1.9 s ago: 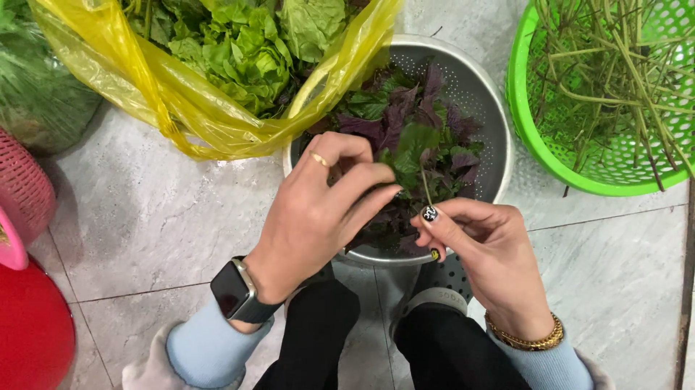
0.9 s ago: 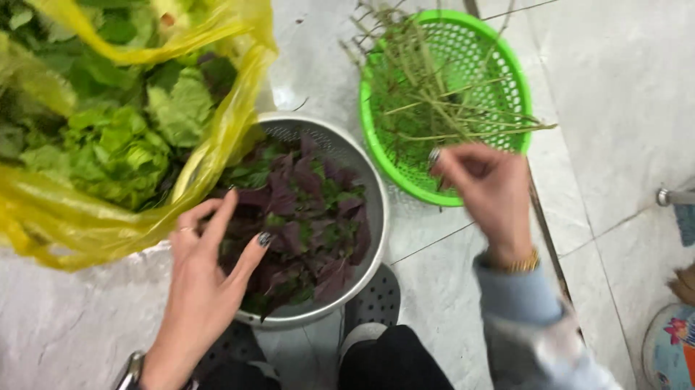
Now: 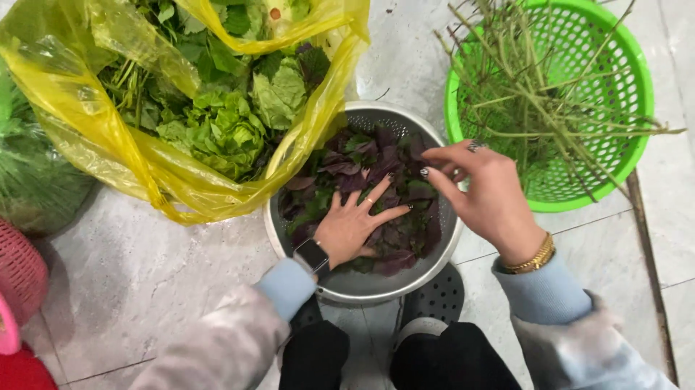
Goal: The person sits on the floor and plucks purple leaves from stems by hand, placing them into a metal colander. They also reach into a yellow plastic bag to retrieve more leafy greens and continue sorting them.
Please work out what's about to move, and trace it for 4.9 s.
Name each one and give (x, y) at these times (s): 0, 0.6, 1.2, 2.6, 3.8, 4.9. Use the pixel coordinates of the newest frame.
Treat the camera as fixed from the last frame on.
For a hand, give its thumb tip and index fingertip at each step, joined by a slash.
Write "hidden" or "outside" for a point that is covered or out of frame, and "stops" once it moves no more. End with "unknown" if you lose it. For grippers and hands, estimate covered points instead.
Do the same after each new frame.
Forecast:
tiny stem scrap: (382, 94) (382, 81) (381, 66) (443, 198) hidden hidden
left hand: (371, 250)/(407, 206) (354, 290)/(380, 271) (329, 283)/(347, 276) (253, 197)/(234, 167) (301, 189)/(311, 179) (276, 102)/(267, 76)
right hand: (425, 172)/(422, 153) (391, 93)/(391, 93) (371, 83)/(394, 85) (450, 204)/(456, 203) (347, 223)/(334, 208) (477, 147)/(470, 129)

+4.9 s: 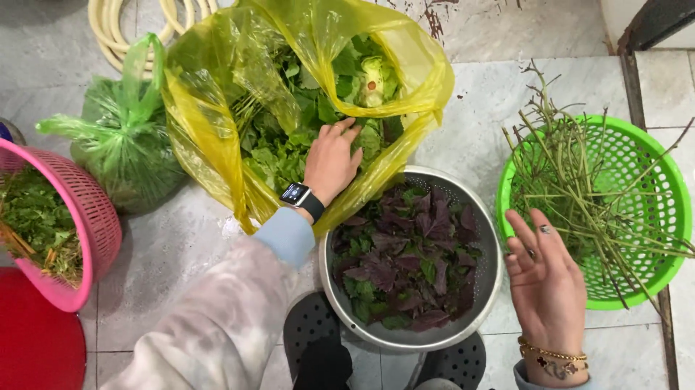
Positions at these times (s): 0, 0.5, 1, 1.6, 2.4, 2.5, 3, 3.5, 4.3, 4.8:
round green perilla leaf: hidden hidden (424, 226) (434, 254) (428, 271) (427, 272) (425, 260) (425, 259) (426, 267) (439, 268)
left hand: (361, 150)/(358, 127) (359, 143)/(356, 128) (406, 269)/(423, 252) (428, 258)/(427, 242) (425, 271)/(420, 245) (424, 271)/(421, 247) (425, 270)/(418, 240) (424, 267)/(415, 238) (420, 276)/(415, 245) (433, 277)/(430, 248)
right hand: (539, 231)/(531, 213) (486, 244)/(476, 223) (450, 240)/(434, 229) (438, 260)/(441, 245) (443, 269)/(449, 227) (443, 269)/(451, 227) (449, 261)/(461, 230) (477, 256)/(487, 230) (665, 229)/(678, 208) (526, 255)/(533, 231)

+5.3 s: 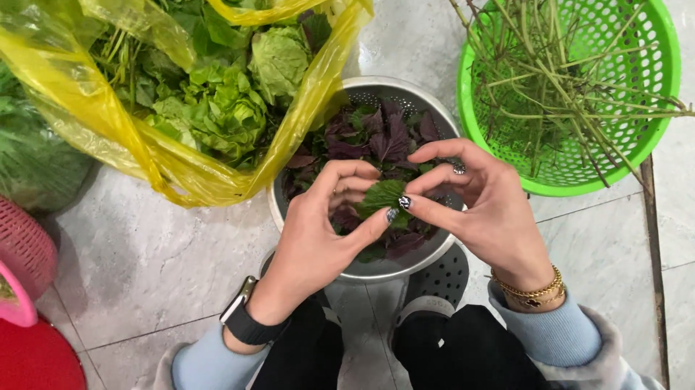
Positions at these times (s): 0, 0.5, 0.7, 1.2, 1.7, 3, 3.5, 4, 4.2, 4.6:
round green perilla leaf: (384, 200) (383, 200) (382, 198) (382, 190) (383, 195) (384, 204) (383, 205) (377, 205) (368, 206) (368, 206)
left hand: (388, 214)/(376, 174) (378, 205)/(367, 172) (380, 203)/(366, 173) (385, 211)/(375, 171) (383, 213)/(371, 170) (381, 196)/(370, 167) (377, 196)/(364, 165) (372, 197)/(364, 169) (380, 216)/(370, 173) (347, 207)/(349, 179)
right hand: (404, 202)/(413, 162) (416, 193)/(445, 174) (415, 197)/(436, 171) (415, 198)/(437, 171) (414, 191)/(432, 164) (407, 206)/(434, 177) (410, 200)/(439, 176) (435, 178)/(442, 155) (483, 157)/(504, 127) (598, 106)/(648, 82)

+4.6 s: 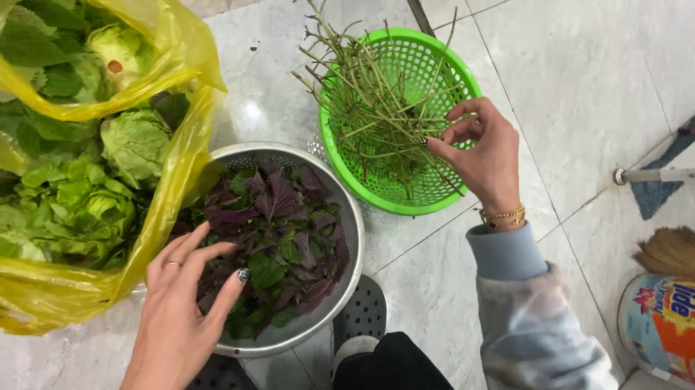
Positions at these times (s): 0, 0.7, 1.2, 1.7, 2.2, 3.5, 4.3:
yellow plastic bag of greens: (87, 168) (87, 168) (87, 168) (87, 168) (87, 168) outside (18, 209)
large purple and green perilla leaf: (170, 108) (170, 108) (170, 108) (170, 108) (170, 108) hidden (210, 207)
left hand: (237, 280)/(234, 249) (200, 265)/(204, 240) (200, 267)/(202, 244) (202, 271)/(205, 247) (200, 270)/(205, 248) (228, 224)/(229, 206) (162, 245)/(165, 197)
right hand: (426, 142)/(449, 120) (456, 134)/(450, 113) (447, 140)/(461, 121) (450, 138)/(455, 118) (433, 149)/(459, 123) (211, 144)/(196, 106) (230, 233)/(222, 202)

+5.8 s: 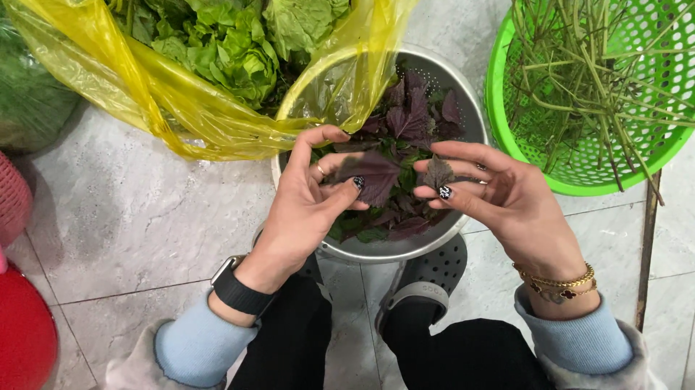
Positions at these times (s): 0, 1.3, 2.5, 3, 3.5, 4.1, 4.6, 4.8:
large purple and green perilla leaf: (369, 175) (385, 149) stops
small purple and green perilla leaf: (438, 173) (439, 173) (411, 205) stops
left hand: (360, 185)/(342, 138) (380, 202)/(388, 201) (395, 209)/(397, 180) (404, 212)/(402, 181) (405, 210)/(395, 177) (402, 205)/(389, 174) (403, 210)/(393, 176) (405, 211)/(393, 178)
right hand: (442, 194)/(430, 151) (455, 187)/(442, 153) (428, 195)/(425, 186) (431, 190)/(426, 187) (414, 221)/(414, 169) (431, 203)/(423, 167) (424, 201)/(421, 162) (429, 198)/(423, 162)

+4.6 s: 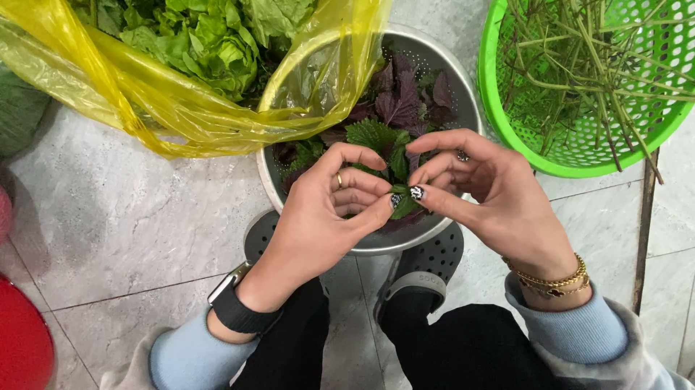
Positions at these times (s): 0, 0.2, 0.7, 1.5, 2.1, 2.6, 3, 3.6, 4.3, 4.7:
yellow plastic bag of greens: (201, 60) (201, 60) (201, 60) (201, 60) (201, 60) outside outside outside outside outside
small dark purple leaf: hidden hidden hidden hidden hidden hidden hidden outside (307, 19) (351, 88)
left hand: (392, 203)/(380, 168) (394, 205)/(380, 170) (396, 195)/(386, 159) (370, 180)/(381, 155) (281, 61)/(281, 39) outside outside outside (286, 34)/(276, 13) (326, 94)/(320, 82)
right hand: (413, 193)/(409, 152) (418, 190)/(412, 152) (414, 194)/(410, 154) (629, 82)/(660, 36) (610, 27)/(614, 5) outside outside outside outside (430, 96)/(425, 85)

